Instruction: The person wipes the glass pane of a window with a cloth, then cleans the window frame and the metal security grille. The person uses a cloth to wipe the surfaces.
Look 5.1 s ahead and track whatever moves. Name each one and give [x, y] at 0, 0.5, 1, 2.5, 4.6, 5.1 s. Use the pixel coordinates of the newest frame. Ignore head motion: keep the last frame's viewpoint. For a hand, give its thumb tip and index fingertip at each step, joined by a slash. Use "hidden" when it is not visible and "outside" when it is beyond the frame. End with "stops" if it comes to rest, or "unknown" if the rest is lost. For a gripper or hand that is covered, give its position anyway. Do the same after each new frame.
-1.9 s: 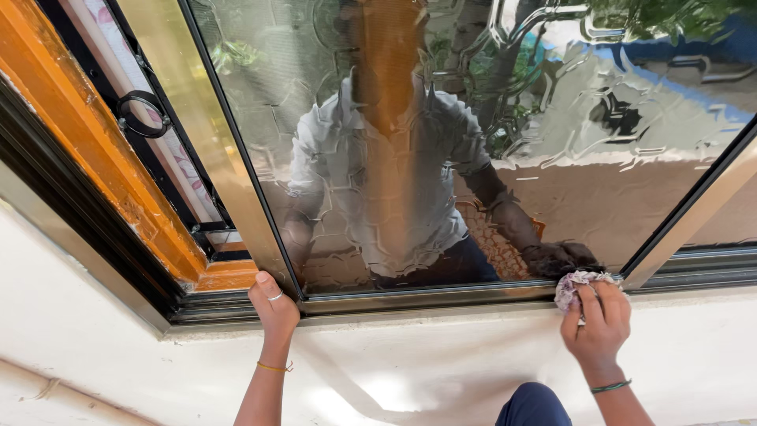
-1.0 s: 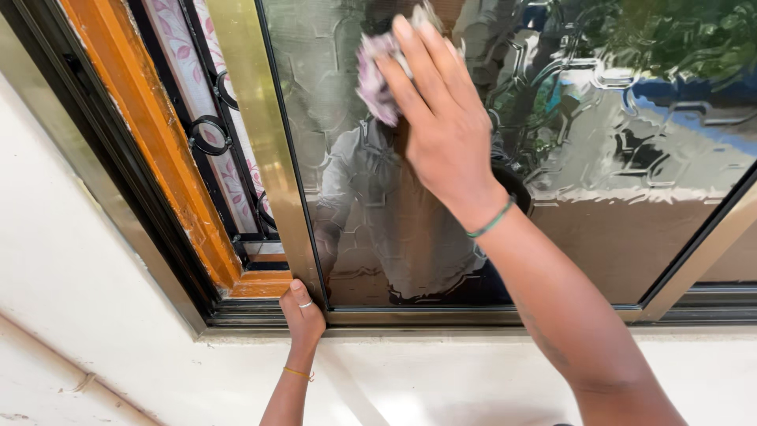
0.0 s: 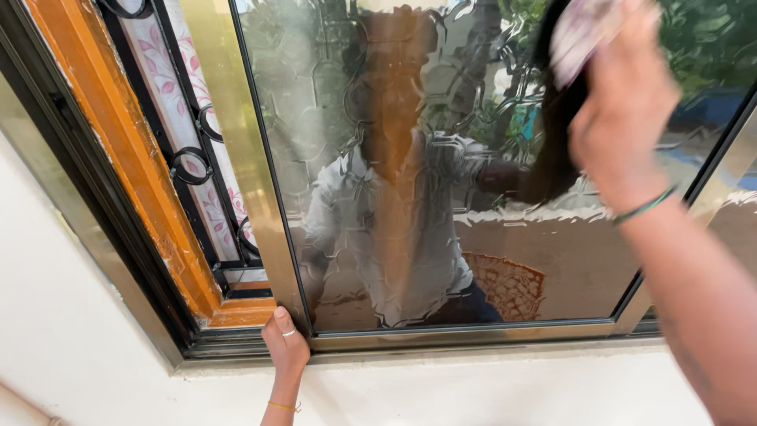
white and purple cloth: [582, 33] [473, 314] [483, 257] [521, 90] [514, 175] [595, 168]
left hand: [279, 308]/[288, 328] [416, 329]/[409, 305] [473, 279]/[490, 252] [533, 157]/[517, 57] [499, 230]/[517, 142] [576, 234]/[582, 126]
right hand: [600, 85]/[590, 43] [486, 331]/[469, 310] [511, 275]/[500, 262] [714, 149]/[754, 116] [708, 163]/[739, 132] [714, 156]/[743, 126]

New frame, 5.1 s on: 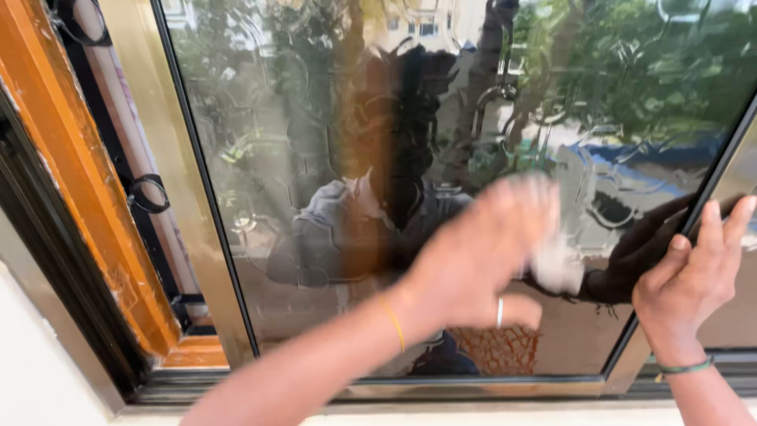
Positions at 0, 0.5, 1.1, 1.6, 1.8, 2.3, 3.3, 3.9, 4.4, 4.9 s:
white and purple cloth: [548, 243] [434, 183] [294, 110] [356, 222] [364, 78] [378, 202] [553, 198] [554, 279] [554, 324] outside
right hand: [681, 233]/[708, 206] [676, 232]/[703, 202] [669, 234]/[697, 206] [663, 230]/[687, 198] [660, 229]/[682, 198] [661, 229]/[683, 204] [665, 232]/[687, 206] [669, 239]/[714, 217] [696, 241]/[678, 254] [712, 242]/[688, 253]

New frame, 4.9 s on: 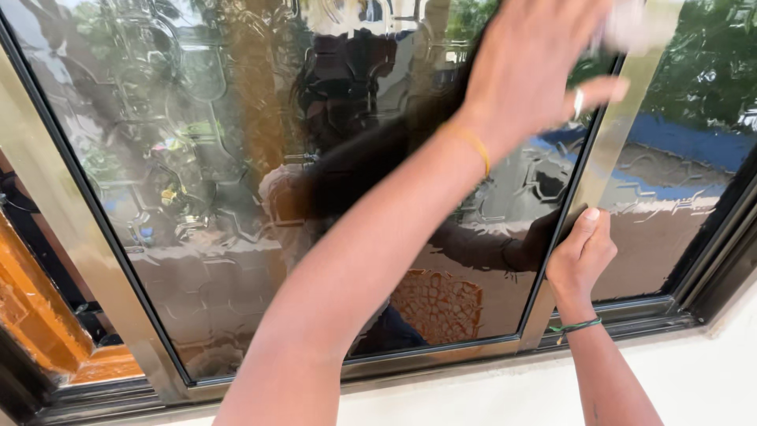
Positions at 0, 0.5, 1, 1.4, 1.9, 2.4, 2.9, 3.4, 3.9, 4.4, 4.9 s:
white and purple cloth: [627, 24] [508, 285] [638, 106] [565, 251] [516, 339] [566, 274] [494, 338] [483, 343] [450, 352] [243, 387] [457, 323]
left hand: [630, 90]/[604, 4] [476, 326]/[531, 273] [630, 179]/[660, 83] [554, 334]/[578, 262] [497, 393]/[528, 327] [572, 348]/[586, 281] [493, 415]/[502, 345] [470, 420]/[490, 349] [455, 420]/[461, 361] [311, 417]/[270, 377] [479, 377]/[475, 319]
right hand: [593, 209]/[579, 221] [596, 217]/[574, 234] [615, 229]/[586, 219] [627, 227]/[591, 219] [623, 219]/[594, 233] [617, 217]/[588, 233] [620, 222]/[594, 243] [622, 225]/[590, 232] [616, 228]/[583, 239] [614, 235]/[590, 262] [609, 230]/[584, 256]

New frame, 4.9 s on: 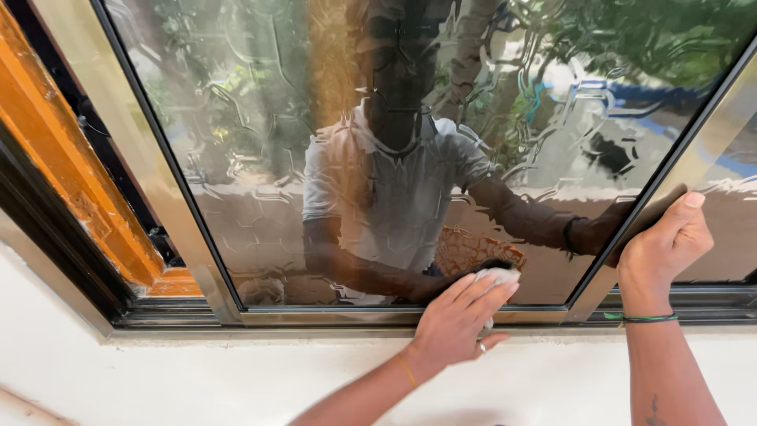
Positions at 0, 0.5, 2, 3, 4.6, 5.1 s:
white and purple cloth: [494, 284] outside outside hidden hidden [671, 139]
left hand: [510, 341]/[515, 282] [571, 86]/outside [293, 104]/outside outside outside [609, 243]/[708, 130]
right hand: [694, 202]/[653, 230] [702, 197]/[658, 228] [709, 195]/[661, 227] [694, 203]/[654, 233] [699, 219]/[662, 236] [695, 223]/[660, 245]

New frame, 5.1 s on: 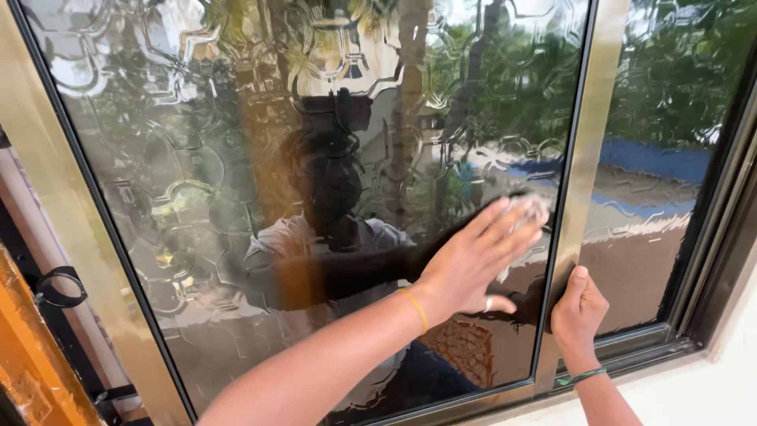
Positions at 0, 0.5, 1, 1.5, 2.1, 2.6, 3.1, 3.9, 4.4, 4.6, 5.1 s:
white and purple cloth: [523, 219] [540, 231] [556, 243] [634, 46] [549, 44] [514, 305] hidden hidden [531, 291] [453, 228] [451, 288]
right hand: [581, 269]/[567, 292] [579, 265]/[564, 287] [586, 267]/[569, 287] [592, 264]/[574, 287] [594, 266]/[573, 285] [597, 270]/[574, 287] [596, 266]/[576, 286] [598, 264]/[582, 288] [604, 259]/[587, 285] [602, 260]/[587, 286] [598, 254]/[581, 280]

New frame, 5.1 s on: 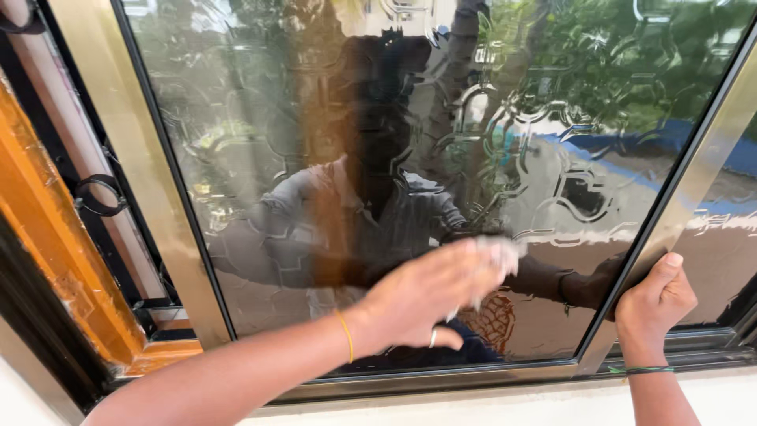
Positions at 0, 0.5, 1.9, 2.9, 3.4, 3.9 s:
white and purple cloth: [494, 260] [273, 38] [660, 26] [637, 18] hidden hidden
left hand: [462, 342]/[506, 249] [338, 106]/outside [205, 172]/[87, 80] [64, 46]/[87, 56] outside/[125, 11] outside/[96, 5]
right hand: [674, 256]/[641, 281] [659, 268]/[633, 286] [604, 59]/outside [580, 47]/outside [120, 147]/[97, 16] outside

